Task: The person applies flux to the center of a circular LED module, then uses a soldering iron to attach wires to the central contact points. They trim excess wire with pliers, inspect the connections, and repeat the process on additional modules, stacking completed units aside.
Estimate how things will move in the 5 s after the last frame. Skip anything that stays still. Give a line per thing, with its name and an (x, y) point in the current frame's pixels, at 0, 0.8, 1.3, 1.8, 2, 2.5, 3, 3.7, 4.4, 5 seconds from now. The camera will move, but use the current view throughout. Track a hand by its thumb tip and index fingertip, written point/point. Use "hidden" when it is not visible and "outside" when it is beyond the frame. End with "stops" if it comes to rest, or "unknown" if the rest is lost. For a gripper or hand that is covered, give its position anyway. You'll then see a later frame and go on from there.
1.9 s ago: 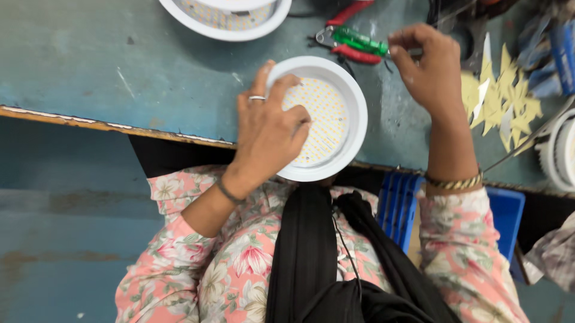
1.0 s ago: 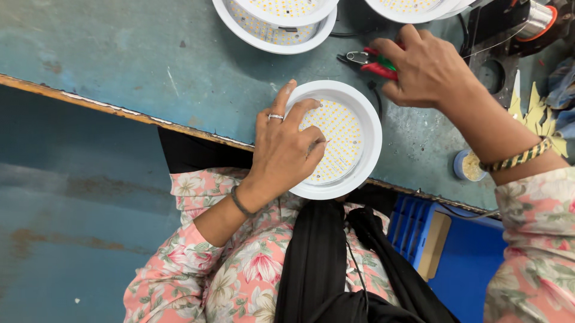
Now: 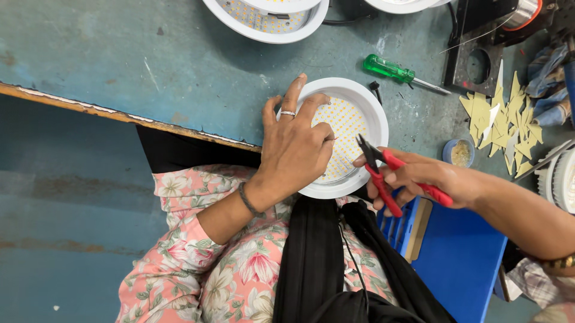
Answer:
red-handled cutting pliers: (394, 175) (382, 165) (380, 165) (381, 164) (380, 163) (380, 163) (379, 166) (414, 174) (437, 159) (378, 140)
left hand: (330, 140)/(324, 137) (331, 138)/(327, 137) (330, 141)/(329, 138) (330, 141)/(330, 138) (331, 140)/(329, 137) (333, 138)/(328, 136) (332, 141)/(328, 138) (300, 148)/(305, 132) (329, 184)/(326, 145) (333, 175)/(330, 136)
right hand: (394, 174)/(360, 162) (378, 162)/(358, 166) (377, 164)/(350, 161) (377, 167)/(352, 163) (376, 166)/(351, 162) (378, 166)/(356, 164) (374, 172)/(353, 166) (422, 161)/(386, 170) (451, 158)/(405, 132) (375, 128)/(364, 145)

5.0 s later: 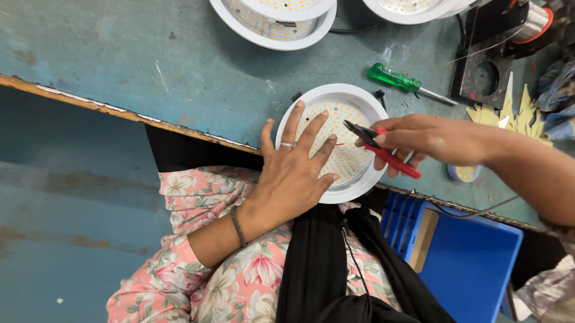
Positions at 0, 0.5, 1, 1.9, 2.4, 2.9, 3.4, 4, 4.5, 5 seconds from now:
red-handled cutting pliers: (382, 146) (383, 142) (383, 140) (444, 106) (414, 109) (417, 118) stops
left hand: (336, 180)/(333, 141) (333, 172)/(336, 135) (331, 168)/(336, 135) (333, 145)/(325, 135) (309, 142)/(306, 139) (297, 140)/(292, 141) (310, 141)/(314, 139) (298, 120)/(294, 117) (291, 140)/(304, 132) (298, 151)/(320, 141)
right hand: (378, 135)/(368, 151) (378, 137)/(367, 143) (361, 135)/(369, 140) (436, 114)/(431, 97) (400, 124)/(419, 103) (351, 155)/(350, 138) (353, 157)/(350, 139) (359, 159)/(352, 138) stops

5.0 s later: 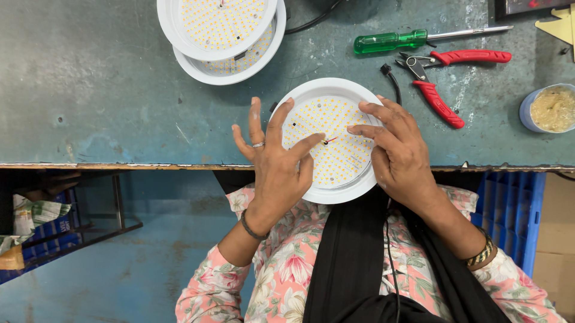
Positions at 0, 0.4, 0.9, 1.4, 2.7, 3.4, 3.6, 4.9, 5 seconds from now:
round white LED module: (329, 140) (329, 140) (328, 143) (334, 145) (339, 142) stops
left hand: (305, 157)/(324, 141) (311, 155)/(324, 142) (312, 164)/(318, 150) (314, 160)/(312, 146) (330, 158)/(326, 151) (327, 152)/(326, 145) (327, 153)/(326, 146) (343, 152)/(342, 148) (339, 150)/(337, 146)
right hand: (380, 144)/(355, 129) (379, 144)/(353, 130) (380, 146)/(354, 135) (380, 157)/(358, 154) (371, 170)/(350, 150) (366, 173)/(345, 145) (368, 169)/(341, 139) (386, 163)/(360, 135) (386, 164)/(360, 136)

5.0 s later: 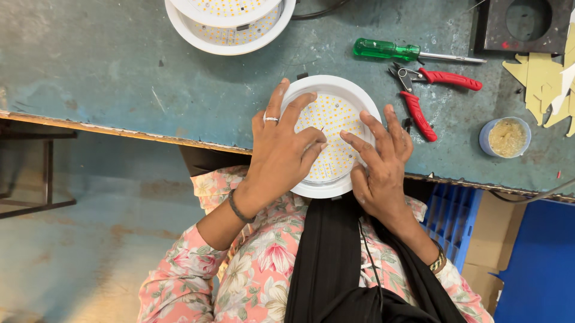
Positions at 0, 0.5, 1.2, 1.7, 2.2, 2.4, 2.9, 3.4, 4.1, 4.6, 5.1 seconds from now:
small blue flux cup: (505, 137) (505, 137) (505, 137) (502, 137) (356, 149) (336, 144) (329, 144) (329, 143) (332, 149) (337, 151) (353, 131)
right hand: (361, 166)/(342, 135) (406, 165)/(410, 146) (482, 164)/(557, 153) (474, 154)/(566, 138) (361, 172)/(423, 125) (347, 170)/(390, 108) (345, 170)/(392, 105) (342, 170)/(390, 103) (352, 170)/(385, 107) (357, 169)/(382, 106) (360, 154)/(430, 95)

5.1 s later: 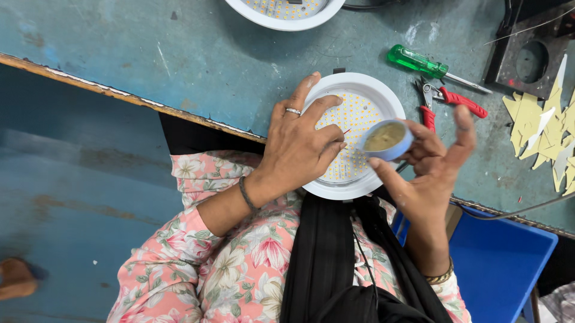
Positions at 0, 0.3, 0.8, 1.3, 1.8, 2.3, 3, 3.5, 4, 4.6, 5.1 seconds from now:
green-handled screwdriver: (439, 71) (439, 71) (439, 71) (439, 71) (439, 71) (439, 71) (439, 71) (439, 71) (455, 46) (492, 53) (492, 53)
red-handled cutting pliers: (441, 107) (441, 107) (441, 107) (441, 107) (441, 107) (441, 107) (441, 107) (441, 107) (441, 107) (441, 107) (462, 55)
round white LED module: (348, 136) (346, 136) (345, 138) (342, 138) (329, 142) (334, 143) stops
small blue flux cup: (387, 141) (448, 146) (481, 161) (475, 161) stops
blue soldering iron: hidden hidden hidden hidden outside outside (519, 172) (504, 133) (467, 48) (469, 106) (512, 62)
left hand: (341, 147)/(335, 144) (337, 143)/(329, 141) (333, 141)/(326, 143) (328, 141)/(323, 143) (321, 145)/(317, 144) (328, 145)/(322, 141) stops
right hand: (375, 161)/(459, 119) (425, 169)/(534, 157) (452, 176)/(530, 180) (476, 172)/(542, 168) outside outside (543, 170)/(528, 169) (483, 130)/(507, 117) (456, 53)/(471, 22) (424, 123)/(469, 95) (447, 78)/(519, 36)

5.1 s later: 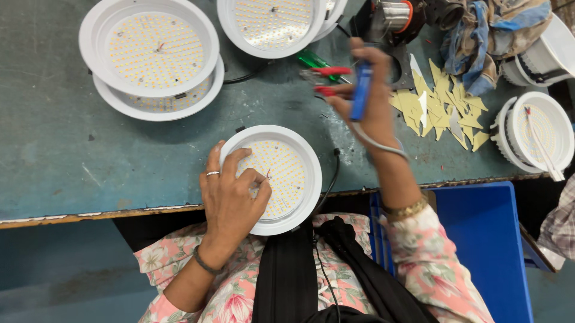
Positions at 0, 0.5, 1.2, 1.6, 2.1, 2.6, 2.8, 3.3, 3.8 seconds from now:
red-handled cutting pliers: (329, 81) (286, 95) stops
blue soldering iron: (364, 74) (420, 126) (417, 121) (412, 120) (410, 118) (410, 118) (419, 123) (429, 132) (429, 135)
right hand: (331, 99)/(356, 56) (421, 120)/(417, 109) (405, 111)/(401, 112) (401, 110)/(395, 113) (400, 110)/(394, 110) (399, 109)/(394, 111) (410, 112)/(407, 114) (442, 119)/(430, 123) (442, 123)/(430, 128)

